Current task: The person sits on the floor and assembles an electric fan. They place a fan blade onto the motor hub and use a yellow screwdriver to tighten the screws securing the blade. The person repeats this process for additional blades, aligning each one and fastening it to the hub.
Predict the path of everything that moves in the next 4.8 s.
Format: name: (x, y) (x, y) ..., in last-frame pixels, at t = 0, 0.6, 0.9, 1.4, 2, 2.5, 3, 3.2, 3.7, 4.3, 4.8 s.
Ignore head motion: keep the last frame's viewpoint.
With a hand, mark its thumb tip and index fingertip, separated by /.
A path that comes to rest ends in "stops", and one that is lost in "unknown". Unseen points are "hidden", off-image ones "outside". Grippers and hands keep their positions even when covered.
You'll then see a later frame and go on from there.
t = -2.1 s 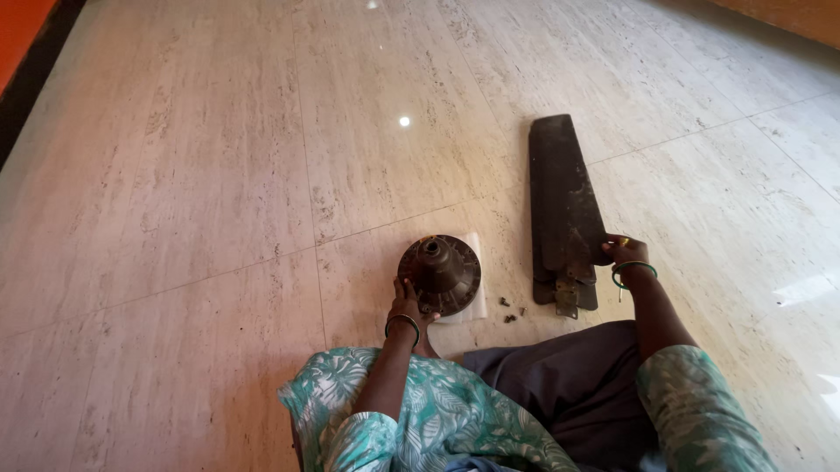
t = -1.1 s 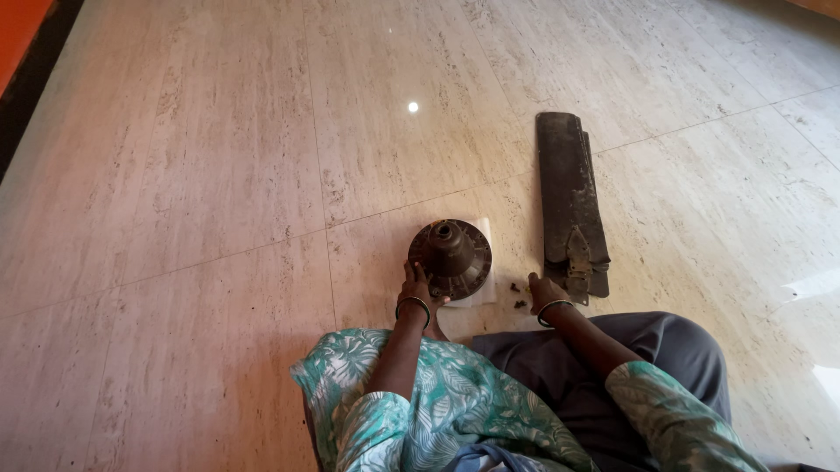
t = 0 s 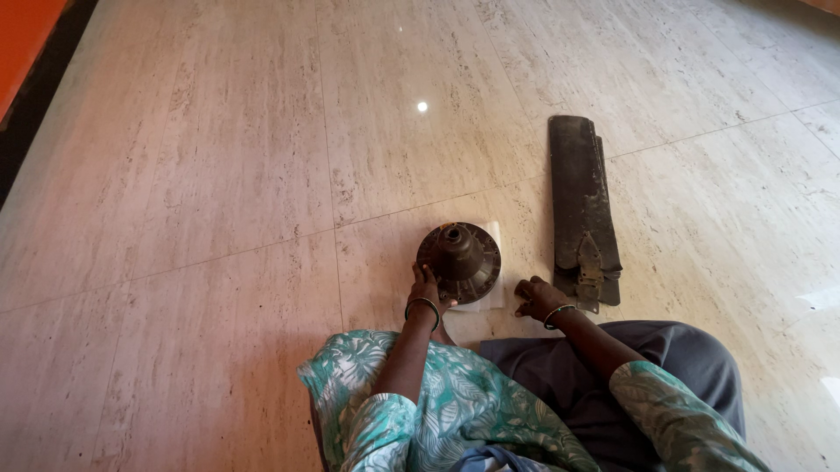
yellow screwdriver: hidden (523, 279) (508, 278) (505, 273) (493, 270) (497, 276) (491, 275) (492, 273) (542, 274) (559, 260) (557, 263)
left hand: (456, 304)/(422, 263) (443, 299)/(421, 260) (436, 295)/(417, 259) (439, 296)/(417, 259) (441, 297)/(419, 261) (441, 296)/(419, 263) (443, 295)/(419, 265) (442, 296)/(423, 274) (444, 297)/(422, 274) stops
right hand: (516, 314)/(521, 293) (516, 284)/(516, 273) (512, 277)/(513, 268) (496, 274)/(505, 267) (485, 272)/(494, 270) (496, 280)/(503, 273) (487, 274)/(498, 267) (489, 276)/(492, 261) (533, 271)/(543, 255) (556, 259)/(553, 260) (550, 262)/(545, 260)

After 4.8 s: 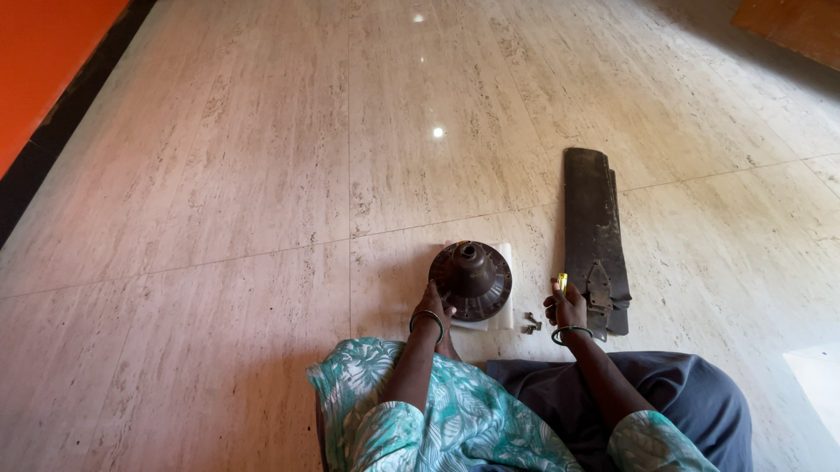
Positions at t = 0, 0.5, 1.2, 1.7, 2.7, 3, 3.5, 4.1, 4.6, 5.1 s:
yellow screwdriver: (562, 285) (582, 279) (625, 273) (611, 275) (515, 310) (515, 309) (513, 310) (514, 308) (523, 306) (617, 304)
right hand: (555, 283)/(550, 281) (572, 283)/(572, 286) (608, 268)/(608, 271) (599, 274)/(609, 275) (502, 313)/(513, 292) (503, 310)/(509, 294) (501, 314)/(510, 297) (500, 316)/(511, 294) (512, 309)/(512, 301) (606, 309)/(617, 308)

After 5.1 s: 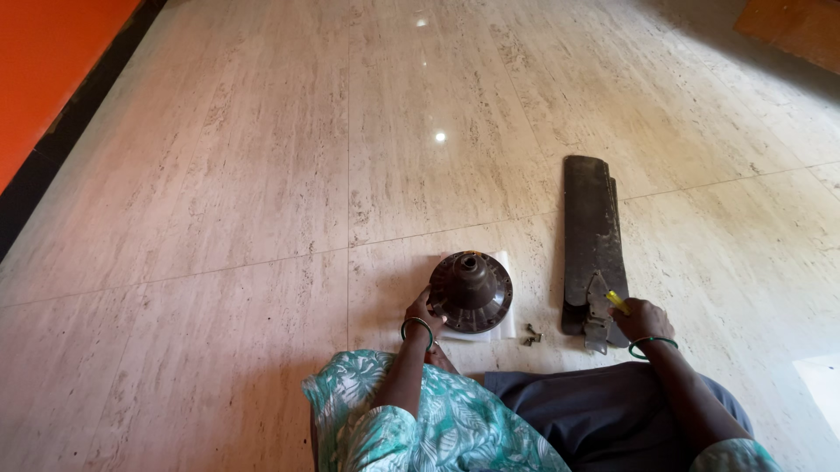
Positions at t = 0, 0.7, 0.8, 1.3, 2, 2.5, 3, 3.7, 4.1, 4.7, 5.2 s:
dark brown fan blade: (592, 240) (593, 236) (592, 236) (592, 239) (595, 239) (592, 237) (590, 235) (593, 230) (588, 201) (518, 203) (416, 249)
yellow screwdriver: (617, 303) (628, 301) (627, 302) (630, 298) (633, 297) (628, 290) (627, 292) (643, 277) (648, 273) (612, 274) (553, 294)
left hand: (446, 317)/(429, 282) (445, 340)/(425, 291) (445, 339)/(426, 289) (459, 333)/(426, 291) (445, 344)/(425, 292) (445, 333)/(425, 290) (447, 339)/(423, 290) (451, 338)/(427, 296) (453, 336)/(431, 299) (451, 322)/(429, 297) (421, 273)/(424, 265)
right hand: (606, 309)/(618, 308) (603, 304)/(635, 303) (603, 301)/(631, 307) (602, 296)/(636, 313) (604, 295)/(634, 314) (594, 294)/(630, 306) (597, 297)/(623, 311) (621, 273)/(626, 280) (624, 270)/(630, 275) (595, 281)/(600, 284) (546, 301)/(544, 301)

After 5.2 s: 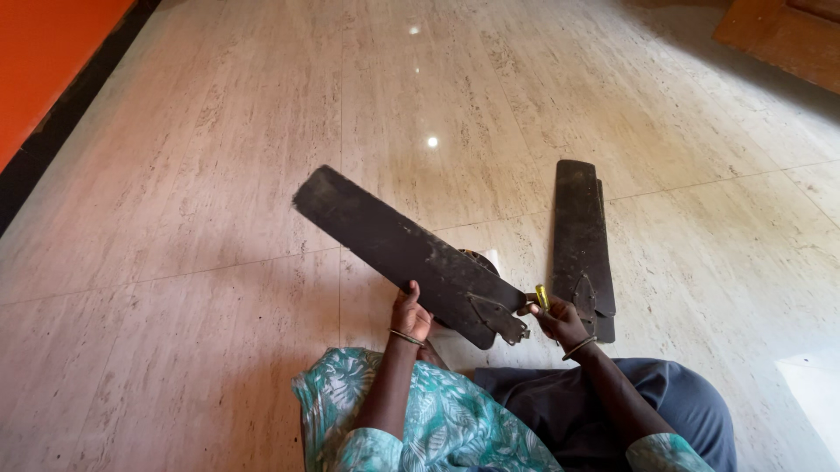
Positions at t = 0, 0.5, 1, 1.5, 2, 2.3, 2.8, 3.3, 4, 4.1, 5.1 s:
dark brown fan blade: (407, 256) (312, 283) (315, 283) (307, 285) (310, 281) (312, 280) stops
cone-shaped fan canopy: (459, 279) (459, 279) (459, 279) (459, 279) (459, 279) (459, 279) (454, 274) (456, 277) (528, 258) (527, 259) (513, 256)
yellow screwdriver: (542, 299) (540, 298) (534, 303) (533, 303) (528, 305) (523, 311) (478, 268) (457, 264) (540, 239) (539, 240) (552, 279)
left hand: (412, 280)/(416, 272) (310, 290)/(324, 302) (314, 296)/(324, 305) (307, 295)/(320, 305) (310, 289)/(321, 301) stops
right hand: (536, 306)/(534, 306) (535, 300)/(537, 306) (532, 305)/(535, 308) (531, 309)/(533, 307) (526, 314)/(531, 309) (520, 317)/(529, 310) (470, 273)/(472, 260) (467, 267)/(463, 260) (540, 244)/(545, 240) (539, 245)/(541, 241) (548, 285)/(554, 281)

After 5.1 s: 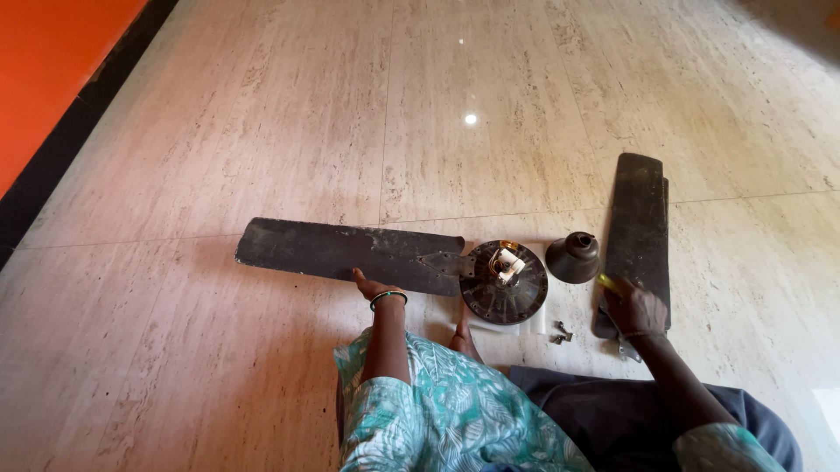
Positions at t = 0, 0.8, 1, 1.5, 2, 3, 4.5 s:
dark brown fan blade: (354, 256) (347, 256) (347, 258) (344, 256) (341, 254) (334, 258) (344, 267)
yellow screwdriver: (608, 283) (559, 285) (555, 265) (551, 282) (532, 310) (562, 315) (541, 361)
right hand: (604, 290)/(609, 285) (549, 288)/(556, 293) (538, 268)/(548, 284) (535, 282)/(542, 294) (517, 304)/(518, 322) (552, 317)/(569, 322) (546, 371)/(546, 360)

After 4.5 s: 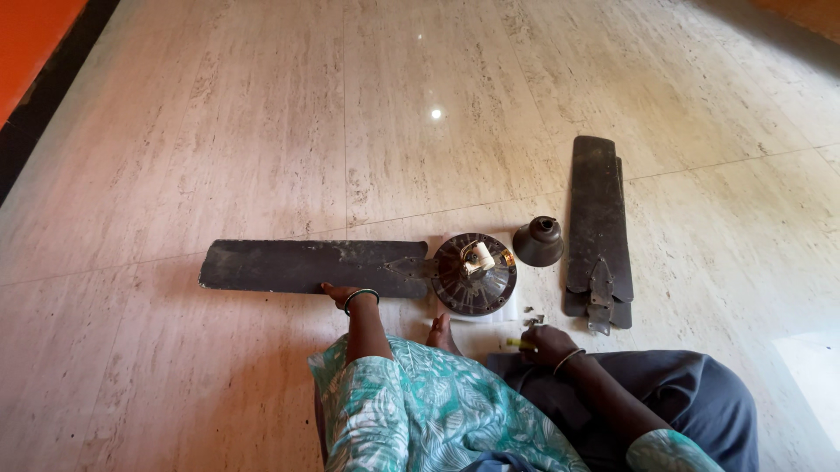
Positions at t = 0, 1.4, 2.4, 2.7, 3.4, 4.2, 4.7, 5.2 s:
yellow screwdriver: (520, 344) (524, 331) (515, 326) (510, 332) (485, 295) (432, 263) stops
left hand: (322, 285)/(335, 287) (320, 290)/(333, 295) (320, 291)/(335, 296) (316, 289)/(329, 291) (320, 282)/(334, 290) (354, 267)/(344, 297) stops
right hand: (525, 353)/(525, 343) (520, 341)/(523, 335) (514, 337)/(519, 333) (510, 343)/(513, 334) (490, 306)/(489, 294) (444, 268)/(442, 256) (446, 264)/(445, 255) (436, 272)/(443, 262)

